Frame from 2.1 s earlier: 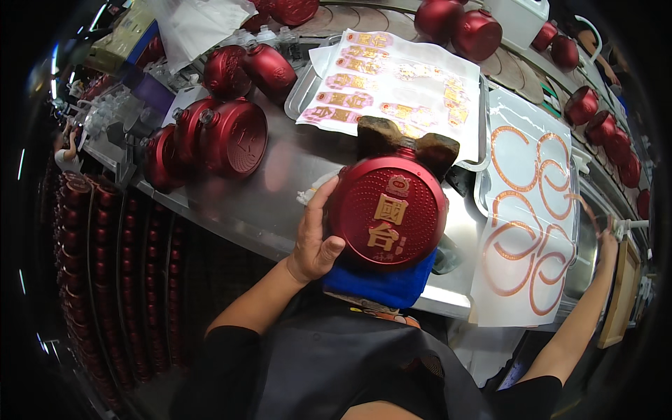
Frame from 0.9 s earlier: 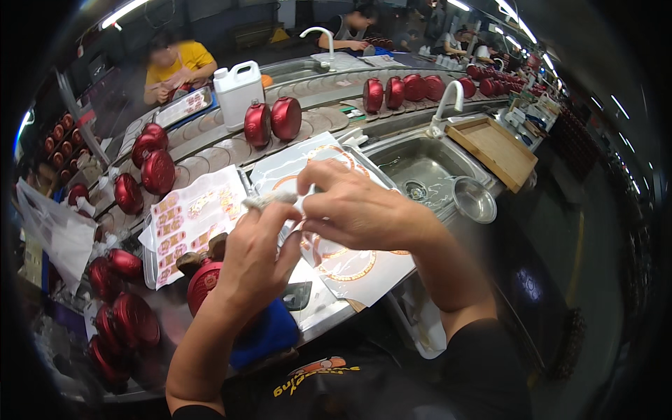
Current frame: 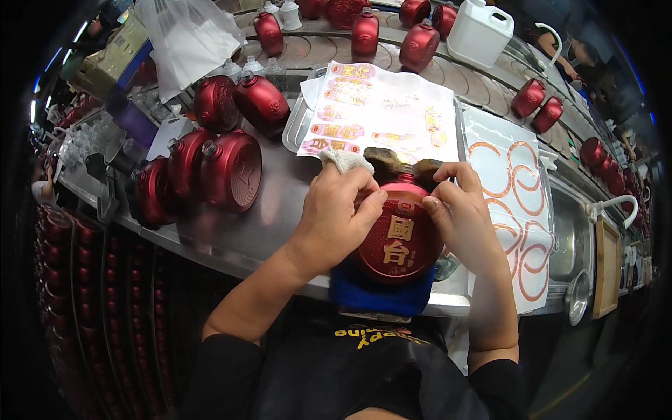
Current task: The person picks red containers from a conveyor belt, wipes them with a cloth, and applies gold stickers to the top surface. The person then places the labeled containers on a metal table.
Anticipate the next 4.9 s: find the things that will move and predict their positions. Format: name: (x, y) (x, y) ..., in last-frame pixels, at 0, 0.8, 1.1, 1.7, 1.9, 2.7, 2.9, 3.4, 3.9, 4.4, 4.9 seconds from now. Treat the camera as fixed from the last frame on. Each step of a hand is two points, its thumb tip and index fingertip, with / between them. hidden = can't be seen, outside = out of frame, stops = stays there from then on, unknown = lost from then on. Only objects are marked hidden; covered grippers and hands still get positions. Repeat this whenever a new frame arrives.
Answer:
curved gold sticker strip: (404, 188) (410, 190) (404, 190) (403, 190) (402, 190) (401, 190) (402, 190) (399, 189) (394, 190) (379, 195) (375, 200)
small white cloth: (345, 161) (349, 153) (345, 153) (344, 153) (343, 153) (344, 154) (343, 155) (341, 157) (328, 166) (329, 186) (325, 198)
left hand: (382, 193)/(371, 193) (392, 185)/(378, 183) (388, 186)/(375, 185) (387, 184)/(374, 184) (386, 185)/(373, 184) (386, 184)/(371, 186) (385, 185)/(370, 187) (381, 183)/(366, 191) (376, 191)/(356, 199) (360, 215)/(350, 222) (358, 231)/(349, 239)
right hand: (425, 203)/(438, 204) (439, 204)/(442, 187) (431, 224)/(419, 190) (426, 223)/(418, 188) (426, 224)/(418, 190) (420, 221)/(416, 187) (420, 221)/(416, 187) (421, 220)/(415, 189) (417, 217)/(412, 188) (409, 219)/(398, 185) (416, 221)/(390, 190)

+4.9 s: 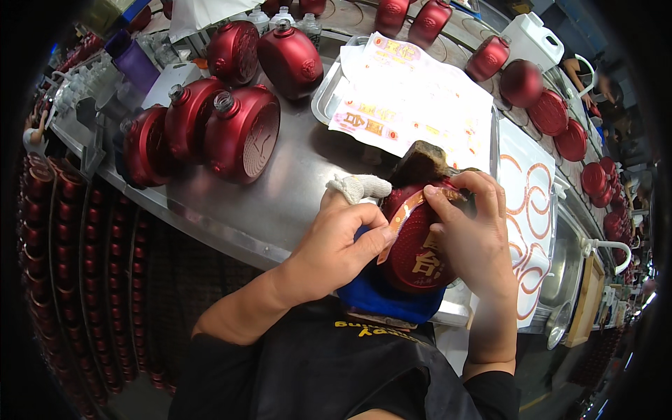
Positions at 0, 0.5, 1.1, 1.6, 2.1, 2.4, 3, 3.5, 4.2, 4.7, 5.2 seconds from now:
curved gold sticker strip: (414, 201) (411, 203) (410, 202) (412, 201) (418, 197) (421, 193) (442, 192) (466, 210) (466, 218) (468, 245) (462, 265)
small white cloth: (359, 188) (352, 199) (348, 210) (341, 200) (352, 182) (351, 185) (374, 200) (448, 189) (455, 195) (470, 221) (467, 239)
left hand: (392, 234)/(378, 240) (388, 248)/(374, 244) (388, 255)/(374, 254) (389, 236)/(367, 228) (397, 220)/(372, 212) (394, 236)/(373, 209) (397, 281)/(403, 198) (452, 252)/(468, 190) (456, 254)/(462, 198) (459, 267)/(486, 222) (455, 277)/(489, 245)
right hand: (445, 229)/(432, 194) (439, 225)/(433, 191) (441, 222)/(434, 187) (442, 223)/(434, 190) (444, 226)/(441, 188) (449, 229)/(454, 197) (467, 248)/(482, 216) (471, 250)/(471, 243) (467, 269)/(464, 266) (456, 272)/(456, 272) (446, 297)/(447, 296)

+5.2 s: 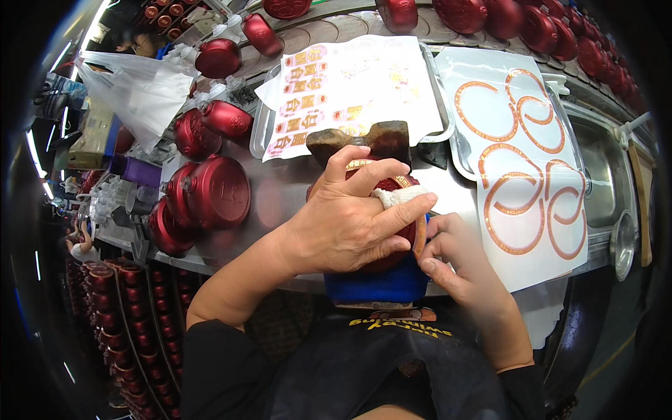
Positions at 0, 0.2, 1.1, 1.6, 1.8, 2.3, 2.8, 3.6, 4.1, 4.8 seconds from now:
curved gold sticker strip: (420, 226) (416, 204) (417, 208) (419, 214) (418, 207) (416, 190) (419, 219) (369, 164) stops
small white cloth: (399, 197) (380, 169) (385, 170) (392, 181) (389, 174) (404, 208) (396, 182) (397, 228) (395, 239) (388, 243)
left hand: (407, 243)/(431, 192) (399, 229)/(410, 176) (399, 229)/(410, 184) (400, 239)/(416, 191) (400, 236)/(412, 188) (403, 261)/(416, 226) (404, 244)/(418, 200) (410, 257)/(417, 237) (407, 257)/(414, 247) (407, 256)/(409, 251)
right hand: (423, 266)/(426, 264) (424, 265)/(426, 260) (424, 270)/(423, 267) (419, 273)/(420, 268) (419, 275)/(419, 273) (413, 277)/(415, 274) (414, 282)/(415, 281) (418, 280)/(417, 275) (440, 222)/(420, 195) (436, 235)/(416, 212)

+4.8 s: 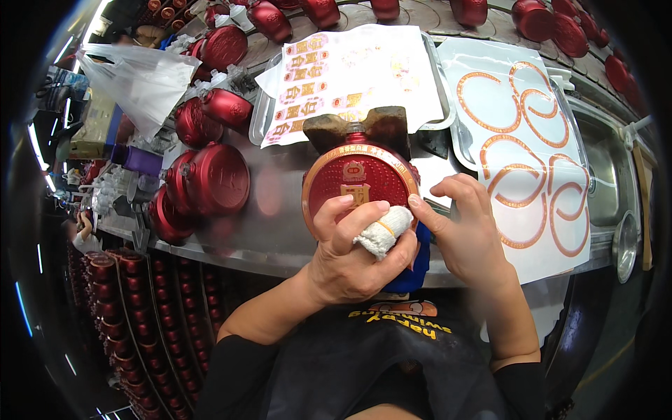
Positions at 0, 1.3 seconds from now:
small white cloth: (384, 231) (362, 237)
left hand: (404, 244)/(406, 240) (380, 249)/(381, 251)
right hand: (434, 225)/(414, 199) (441, 237)/(412, 219)

